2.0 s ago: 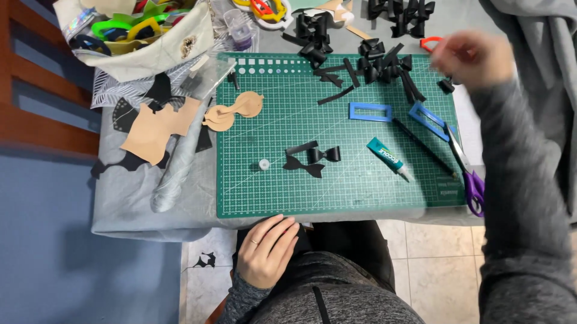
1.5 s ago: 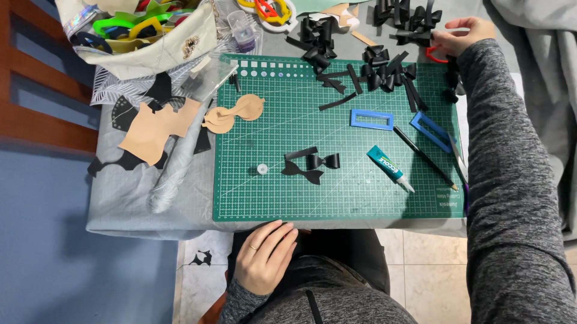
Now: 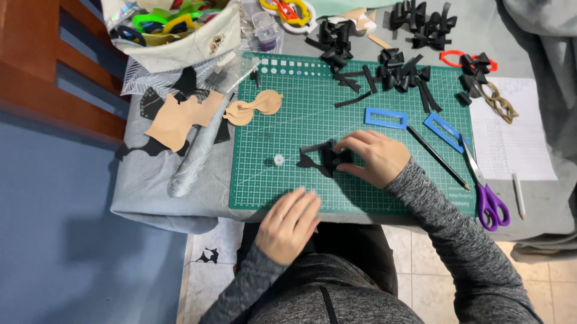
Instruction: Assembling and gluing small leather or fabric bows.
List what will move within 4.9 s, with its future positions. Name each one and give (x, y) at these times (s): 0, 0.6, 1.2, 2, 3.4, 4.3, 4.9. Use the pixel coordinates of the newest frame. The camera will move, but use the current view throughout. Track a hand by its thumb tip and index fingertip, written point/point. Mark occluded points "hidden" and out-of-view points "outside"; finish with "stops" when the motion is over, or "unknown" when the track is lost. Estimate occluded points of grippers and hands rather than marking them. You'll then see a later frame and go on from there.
black looped leather bow: (336, 157) (348, 162) (350, 172) stops
flat black bow tail piece: (316, 166) (324, 181) (331, 210) (336, 193) (334, 190) (329, 189) (328, 189)
teal glue tube: (398, 155) (398, 155) (398, 155) (407, 151) (372, 187) (356, 184) (355, 184)
left hand: (315, 216)/(318, 197) (339, 216)/(322, 174) (321, 210)/(326, 201) (327, 206)/(329, 196) stops
right hand: (340, 164)/(339, 147) (359, 172)/(360, 149) (403, 172)/(414, 148) (404, 159)/(410, 147) (395, 183)/(391, 183) (368, 185)/(369, 186) (367, 187)/(370, 188)

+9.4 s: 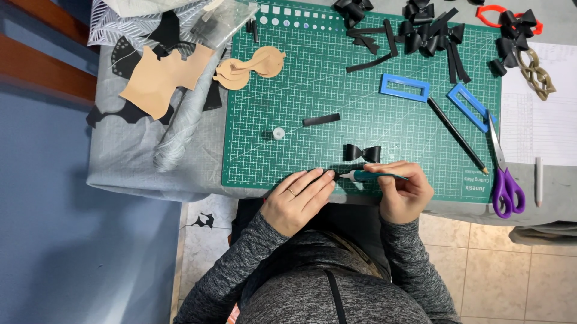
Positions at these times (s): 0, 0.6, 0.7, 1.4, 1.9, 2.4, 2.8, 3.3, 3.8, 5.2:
flat black bow tail piece: (337, 176) (337, 176) (337, 175) (338, 175) (343, 172) (345, 188) (374, 161) (364, 152) stops
teal glue tube: (370, 176) (369, 175) (369, 175) (374, 177) (432, 146) (429, 142) stops
left hand: (330, 197)/(338, 179) (331, 195)/(336, 178) (330, 196)/(337, 179) (331, 195)/(338, 178) (331, 194)/(334, 169) (331, 192)/(335, 185) (360, 160)/(356, 154) (354, 150)/(354, 149) (347, 151)/(343, 152) (347, 151)/(339, 151)
right hand: (381, 172)/(384, 175) (382, 172)/(383, 174) (382, 172)/(383, 174) (384, 174)/(386, 176) (441, 131)/(442, 116) (408, 172)/(421, 149) (390, 163)/(398, 155) (379, 153)/(385, 145) (374, 152)/(380, 145) (371, 149)/(383, 140)

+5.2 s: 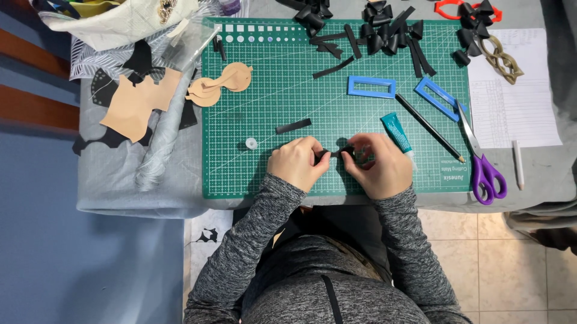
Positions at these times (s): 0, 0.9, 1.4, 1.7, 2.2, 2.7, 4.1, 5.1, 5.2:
left hand: (324, 155)/(317, 156) (324, 154)/(324, 149) (332, 175)/(333, 154) (330, 177)/(334, 153) (332, 183)/(335, 155) (330, 184)/(336, 153) (330, 186)/(334, 154) (325, 184)/(334, 152) (325, 183)/(334, 153)
right hand: (344, 151)/(353, 141) (349, 159)/(339, 159) (352, 160)/(341, 158) (354, 162)/(340, 156) (350, 167)/(338, 156) (346, 172)/(338, 159) (344, 172)/(337, 159) (354, 141)/(352, 134) (343, 125)/(343, 115)

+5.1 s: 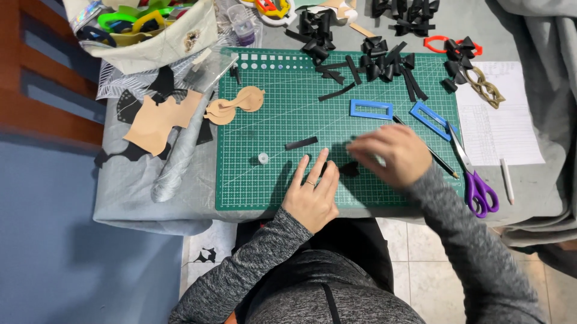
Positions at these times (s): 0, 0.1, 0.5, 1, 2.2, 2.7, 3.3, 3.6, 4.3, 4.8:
short black leather strip: (301, 143) (301, 143) (299, 144) (419, 23) hidden hidden hidden hidden hidden hidden
right hand: (354, 153)/(352, 147) (344, 139)/(344, 130) (310, 142)/(316, 132) (438, 23)/(443, 20) (345, 176)/(340, 166) (342, 177)/(341, 168) (343, 176)/(343, 169) stops

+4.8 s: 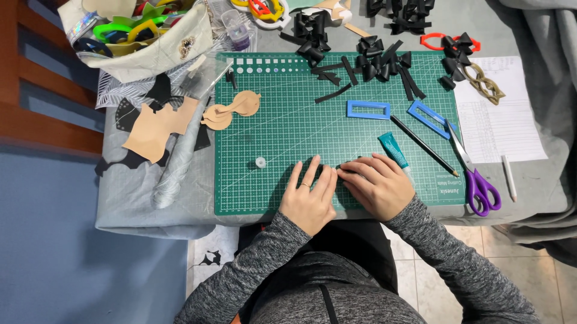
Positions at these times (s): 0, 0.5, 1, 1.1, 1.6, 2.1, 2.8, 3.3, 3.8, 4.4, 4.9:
black looped leather bow: (336, 169) (335, 169) (335, 168) (336, 167) (343, 174) (352, 158) (412, 26) hidden hidden hidden hidden
flat black bow tail piece: (336, 170) (336, 170) (335, 169) (336, 168) (343, 175) (352, 158) (412, 27) hidden hidden hidden hidden
left hand: (328, 197)/(335, 168) (326, 195)/(335, 167) (321, 192)/(329, 166) (323, 188)/(328, 165) (338, 171)/(337, 165) (355, 179)/(341, 136) (291, 239)/(292, 223) (294, 238)/(297, 223) (298, 236)/(301, 227) (283, 243)/(284, 231) (283, 241)/(285, 229)
right hand: (343, 177)/(341, 174) (345, 176)/(343, 174) (345, 175)/(346, 169) (344, 173)/(347, 167) (348, 183)/(352, 167) (369, 158)/(367, 148) (428, 27)/(440, 23) (435, 26)/(448, 23) (392, 33)/(399, 24) (309, 31)/(300, 15) (302, 28)/(295, 15)

